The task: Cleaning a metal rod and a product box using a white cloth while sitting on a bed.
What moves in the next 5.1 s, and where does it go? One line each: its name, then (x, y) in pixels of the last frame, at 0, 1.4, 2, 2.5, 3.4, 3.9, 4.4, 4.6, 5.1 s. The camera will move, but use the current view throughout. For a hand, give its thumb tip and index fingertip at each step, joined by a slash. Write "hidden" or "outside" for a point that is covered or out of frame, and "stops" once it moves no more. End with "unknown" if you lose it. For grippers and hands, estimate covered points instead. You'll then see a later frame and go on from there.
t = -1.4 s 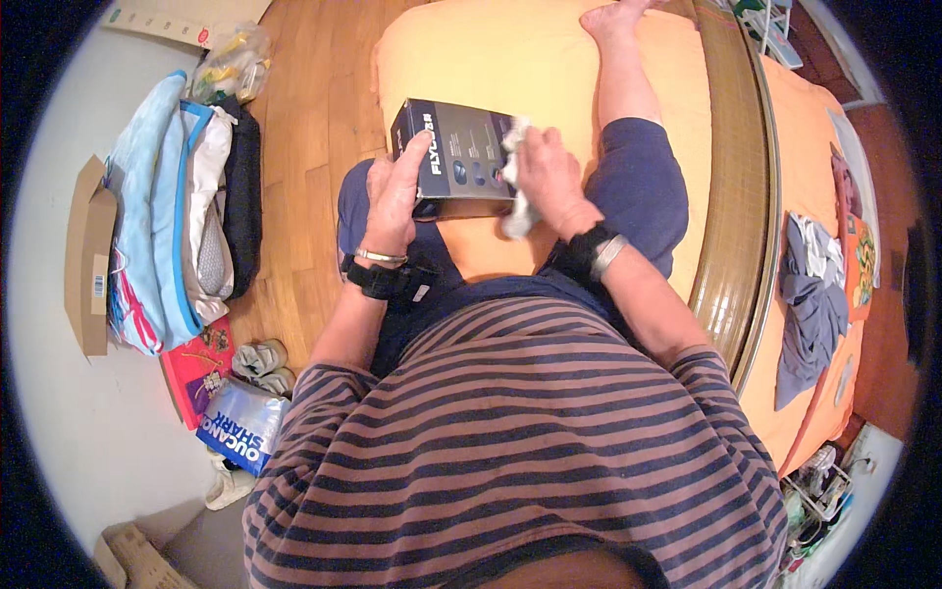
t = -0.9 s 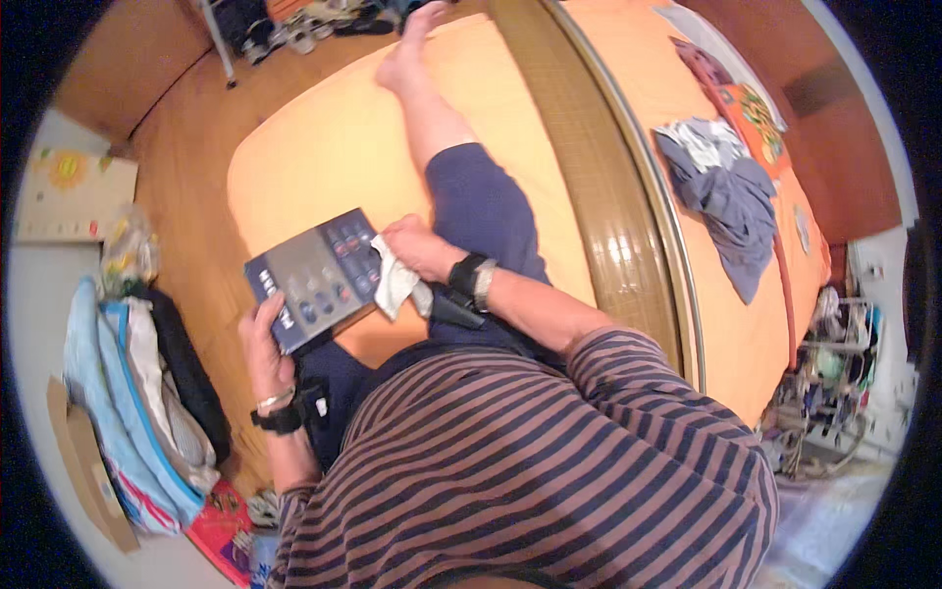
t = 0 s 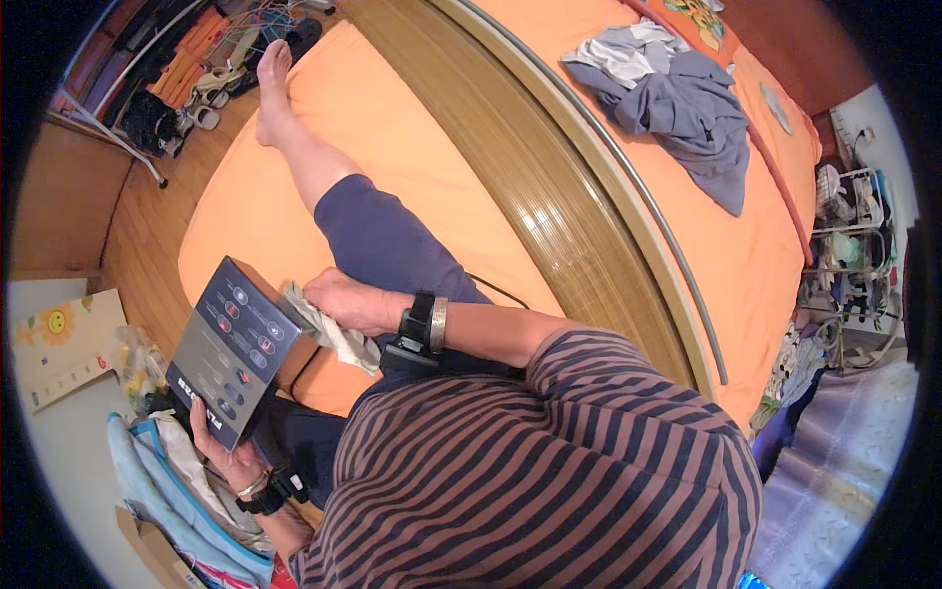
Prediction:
dark product box: (235, 350) (491, 28) (571, 59) stops
white cloth: (336, 333) (439, 304) (606, 180) (610, 173) (580, 306) (510, 370) (427, 193) (416, 182) (379, 239)
long gray metal rod: (624, 159) (624, 159) (624, 159) (576, 102) (528, 162) (289, 353) (350, 287) (348, 272) (330, 306)
left hand: (202, 420)/(200, 397) (448, 1)/(445, 9) (428, 150)/(420, 169) (395, 240)/(407, 235) (412, 241)/(415, 231) (134, 279)/(163, 251) (247, 414)/(274, 412) (257, 407)/(281, 406) (315, 370)/(297, 385)
right hand: (307, 299)/(312, 321) (441, 268)/(430, 275) (605, 150)/(612, 144) (604, 151)/(614, 149) (560, 263)/(556, 262) (489, 367)/(493, 344) (370, 271)/(362, 267) (367, 260)/(360, 256) (338, 318)/(331, 313)

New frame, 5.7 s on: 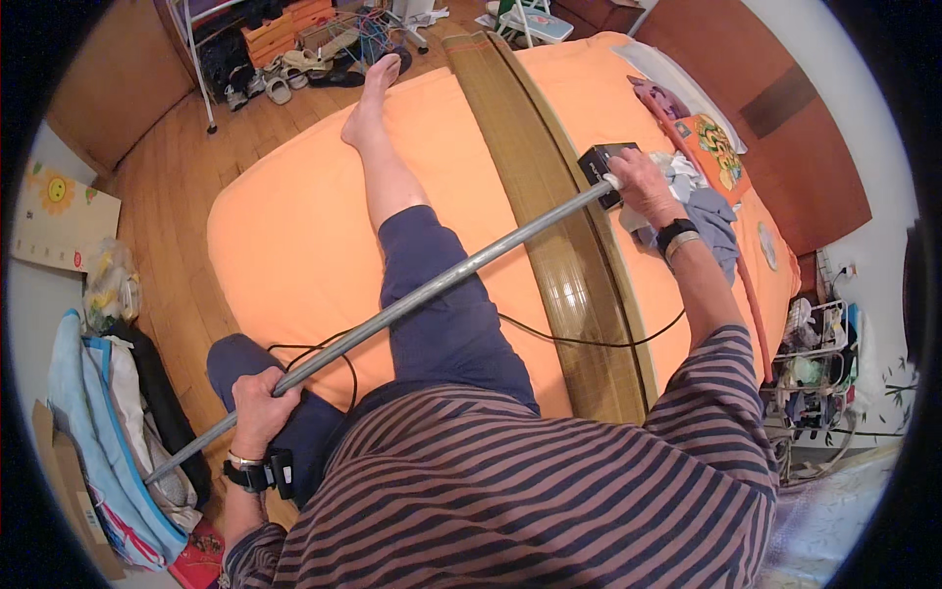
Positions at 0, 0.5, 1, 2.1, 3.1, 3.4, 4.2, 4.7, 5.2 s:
white cloth: (618, 194) (543, 224) (628, 165) (606, 188) (612, 192) (489, 230) (573, 190) (504, 236) (551, 202)
long gray metal rod: (439, 284) (438, 278) (440, 279) (412, 293) (402, 295) (390, 290) (373, 293) (393, 304) (420, 281)
left hand: (296, 380)/(282, 391) (298, 376)/(287, 384) (282, 397)/(273, 406) (283, 390)/(274, 398) (273, 381)/(264, 387) (334, 330)/(323, 333) (275, 362)/(268, 365) (400, 315)/(385, 311) (349, 343)/(329, 343)
right hand: (619, 174)/(618, 170) (468, 261)/(466, 255) (629, 157)/(627, 149) (604, 169)/(602, 164) (607, 182)/(610, 175) (414, 278)/(412, 271) (504, 217)/(499, 212) (441, 272)/(441, 268) (503, 225)/(497, 222)

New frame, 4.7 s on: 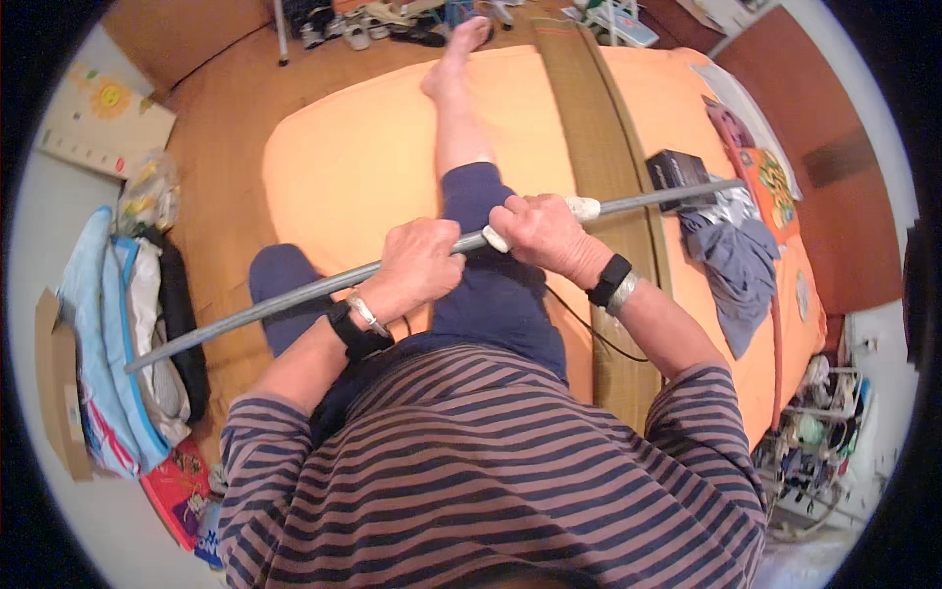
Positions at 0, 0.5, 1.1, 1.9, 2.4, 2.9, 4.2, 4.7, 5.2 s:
white cloth: (578, 211) (623, 196) (663, 202) (583, 196) (450, 234) (352, 273) (644, 181) (404, 240) (658, 190)
long gray metal rod: (456, 246) (485, 234) (468, 240) (494, 216) (515, 218) (516, 223) (514, 204) (528, 203) (537, 202)
left hand: (461, 258)/(447, 251) (401, 273)/(381, 269) (284, 312)/(260, 311) (228, 273)/(233, 310) (224, 279)/(239, 255) (193, 288)/(228, 235) (236, 226)/(286, 200) (249, 231)/(296, 211) (277, 220)/(321, 210)
right hand: (509, 229)/(511, 224) (573, 206)/(569, 201) (608, 217)/(604, 205) (518, 213)/(515, 206) (374, 270)/(371, 260) (273, 324)/(248, 292) (553, 194)/(549, 185) (330, 272)/(313, 256) (556, 202)/(554, 194)

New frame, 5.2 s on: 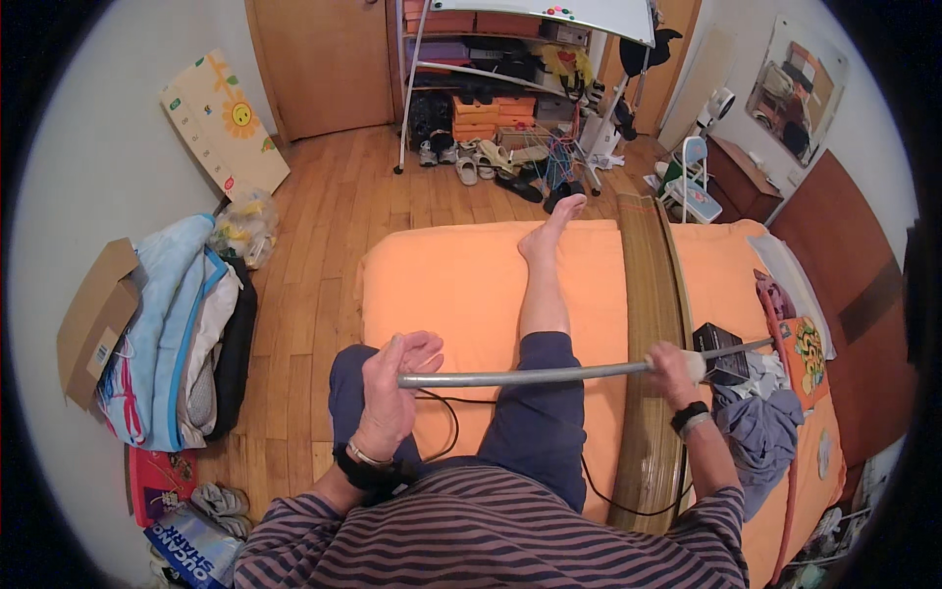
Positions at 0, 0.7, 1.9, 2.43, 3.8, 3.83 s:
white cloth: (692, 367) (670, 359) (632, 365) (654, 365) (521, 395) (524, 395)
long gray metal rod: (592, 373) (588, 371) (588, 369) (602, 372) (491, 400) (492, 402)
left hand: (392, 335)/(425, 339) (393, 339)/(426, 344) (408, 355)/(410, 347) (412, 355)/(413, 345) (417, 404)/(413, 406) (418, 406)/(413, 409)
right hand: (606, 371)/(606, 365) (627, 371)/(626, 362) (571, 377)/(570, 368) (609, 378)/(608, 369) (458, 407)/(457, 399) (461, 409)/(460, 402)

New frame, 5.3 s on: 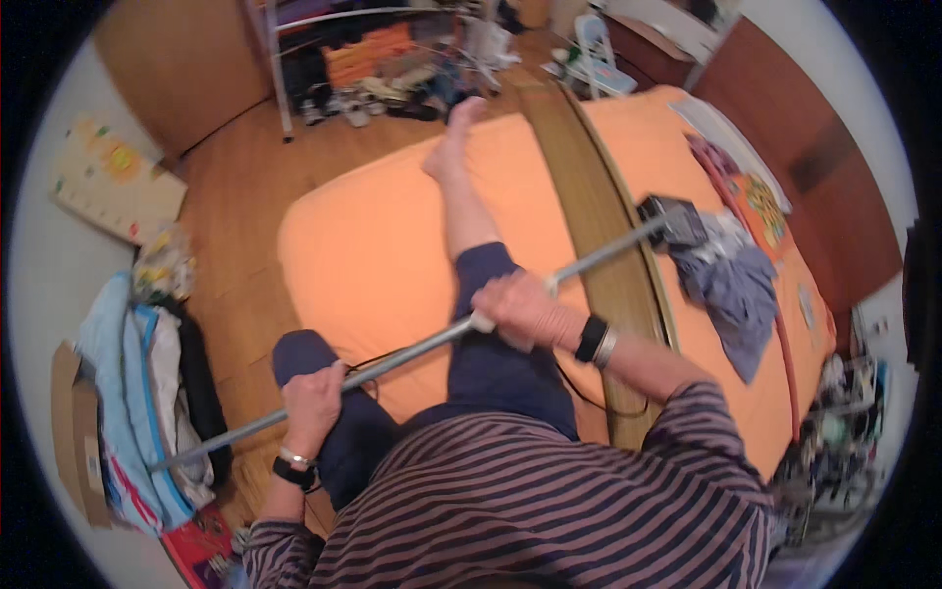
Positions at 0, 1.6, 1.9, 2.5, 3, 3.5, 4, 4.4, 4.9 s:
white cloth: (508, 327) (618, 327) (620, 330) (626, 337) (605, 335) (595, 348) (450, 333) (440, 372) (398, 368)
long gray metal rod: (434, 342) (425, 380) (412, 379) (389, 382) (383, 374) (393, 368) (402, 365) (389, 369) (367, 368)
left hand: (344, 365)/(336, 387) (379, 374)/(368, 388) (401, 370)/(383, 385) (253, 369)/(259, 390) (278, 344)/(270, 377) (286, 330)/(281, 360) (286, 331)/(277, 358) (286, 329)/(277, 359) (286, 334)/(287, 355)
right hand: (495, 315)/(490, 306) (563, 347)/(562, 340) unknown

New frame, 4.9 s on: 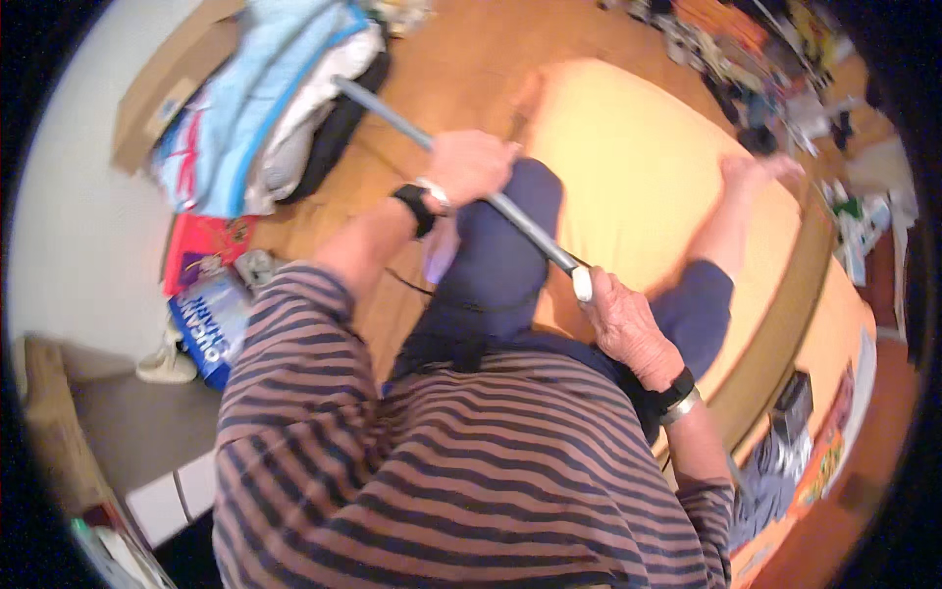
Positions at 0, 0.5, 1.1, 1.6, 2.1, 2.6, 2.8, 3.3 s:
white cloth: (583, 286) (624, 335) (551, 249) (550, 266) (446, 244) (564, 298) (638, 331) (592, 257)
long gray metal rod: (559, 258) (558, 257) (552, 248) (558, 270) (557, 349) (645, 363) (667, 369) (672, 357)
left hand: (514, 154)/(491, 169) (521, 157)/(491, 175) (530, 157)/(497, 176) (429, 83)/(409, 87) (254, 69)/(230, 57) (311, 106)/(313, 99) (377, 80)/(388, 74) (466, 95)/(478, 100)
right hand: (589, 304)/(593, 279) (629, 343)/(631, 326) (554, 267)/(566, 255) (553, 286)/(570, 271) (473, 287)/(476, 267) (575, 328)/(579, 313) (637, 354)/(644, 343) (600, 278)/(609, 271)

